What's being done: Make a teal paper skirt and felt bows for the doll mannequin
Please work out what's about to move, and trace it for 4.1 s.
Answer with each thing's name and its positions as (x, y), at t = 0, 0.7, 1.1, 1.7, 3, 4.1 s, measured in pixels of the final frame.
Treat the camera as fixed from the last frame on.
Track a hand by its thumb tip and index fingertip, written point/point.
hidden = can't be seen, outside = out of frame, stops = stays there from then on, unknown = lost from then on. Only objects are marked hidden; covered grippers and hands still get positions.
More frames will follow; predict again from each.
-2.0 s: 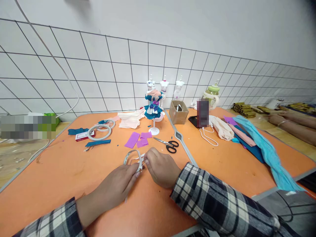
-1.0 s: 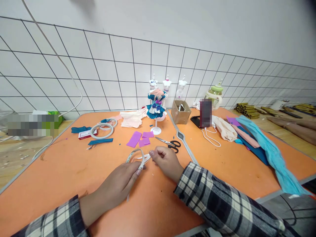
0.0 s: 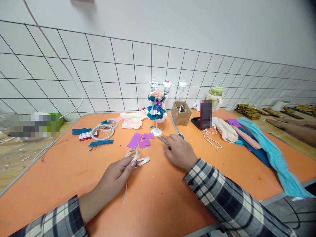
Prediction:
white tape roll with trailing strip: (135, 158) (138, 171) (141, 168) (140, 176) (142, 183) (114, 148)
left hand: (136, 163)/(137, 168) (143, 174)/(141, 182) (144, 173)/(146, 178) (142, 173)/(140, 184) (140, 185)/(137, 199) (120, 149)/(119, 150)
right hand: (165, 148)/(162, 140) (149, 166)/(150, 166) (151, 164)/(150, 164) (145, 174)/(146, 172) (142, 184)/(143, 183) (176, 139)/(171, 132)

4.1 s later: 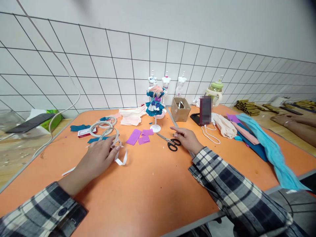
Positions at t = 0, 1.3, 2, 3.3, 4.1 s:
purple felt piece: (144, 140) (144, 140) (144, 140) (146, 155) (146, 155)
left hand: (119, 145)/(118, 146) (118, 149)/(120, 143) (124, 150)/(121, 150) (110, 149)/(115, 139) (136, 168)/(149, 156)
right hand: (174, 135)/(170, 129) (172, 144)/(170, 144) (150, 153)/(147, 152) (152, 154)/(149, 152) (154, 155)/(152, 155)

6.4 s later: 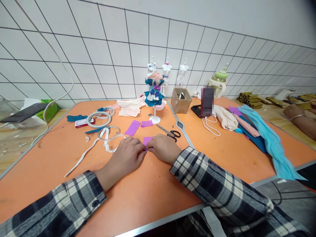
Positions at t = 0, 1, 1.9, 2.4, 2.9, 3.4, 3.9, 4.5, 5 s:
purple felt piece: (147, 142) (147, 143) (145, 145) (145, 145) (145, 146) (145, 145) (146, 149) stops

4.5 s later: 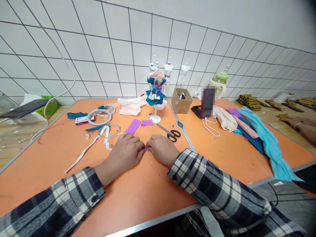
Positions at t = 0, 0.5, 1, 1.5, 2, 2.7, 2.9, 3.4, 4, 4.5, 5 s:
purple felt piece: (146, 148) (146, 148) (146, 148) (147, 148) (145, 146) (146, 146) (143, 143) (143, 141) (143, 138) (146, 140) (148, 142)
left hand: (145, 148)/(142, 150) (144, 149)/(143, 151) (145, 148)/(144, 149) (144, 148)/(143, 150) (145, 147)/(146, 142) (144, 146)/(144, 148) (139, 142)/(140, 144) (139, 141)/(141, 143) (144, 139)/(142, 144) (144, 143)/(144, 146) (145, 145)/(146, 149)
right hand: (147, 147)/(149, 149) (148, 147)/(149, 148) (147, 148)/(149, 149) (147, 149)/(148, 148) (148, 146)/(148, 147) (148, 145)/(147, 145) (168, 127)/(166, 125) (172, 135)/(170, 135) (164, 132)/(163, 134) (145, 145)/(155, 139) (145, 146)/(148, 142)

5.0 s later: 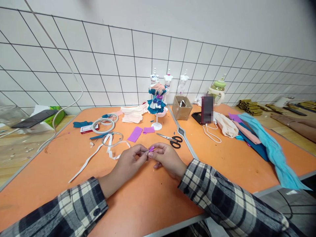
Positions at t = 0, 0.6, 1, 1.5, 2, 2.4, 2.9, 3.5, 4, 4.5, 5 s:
purple felt piece: (151, 150) (151, 151) (147, 147) (149, 152) (152, 175) (149, 163) (150, 153) (150, 153) (151, 153) (151, 154) (153, 156)
left hand: (148, 153)/(149, 157) (150, 152)/(148, 156) (146, 149)/(146, 151) (145, 153)/(146, 157) (150, 173)/(149, 179) (148, 165)/(146, 170) (144, 157)/(144, 158) (145, 157)/(146, 160) (150, 154)/(147, 162) (149, 154)/(148, 157) (152, 158)/(152, 162)
right hand: (147, 154)/(150, 150) (147, 154)/(152, 152) (152, 150)/(150, 153) (148, 158)/(150, 157) (152, 169)/(151, 171) (152, 163)/(153, 166) (154, 154)/(152, 149) (153, 155)/(151, 155) (153, 156)/(155, 159) (155, 152)/(151, 138) (152, 159)/(150, 155)

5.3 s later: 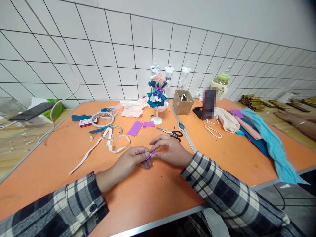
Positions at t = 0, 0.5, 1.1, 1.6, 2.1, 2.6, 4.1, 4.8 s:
black-handled scissors: (172, 134) (172, 134) (172, 134) (172, 134) (172, 134) (169, 133) (148, 151) (149, 152)
purple felt piece: (151, 154) (151, 151) (152, 148) (151, 147) (151, 149) (138, 143) stops
left hand: (153, 154)/(151, 162) (153, 152)/(152, 155) (149, 150)/(149, 155) (148, 149)/(150, 149) (147, 150)/(150, 150) (138, 144)/(138, 150) stops
right hand: (151, 155)/(151, 153) (153, 149)/(154, 149) (151, 155)/(149, 144) (155, 146)/(155, 143) (154, 149)/(150, 142) (174, 134)/(171, 132) (149, 170)/(151, 157) (149, 167)/(153, 160)

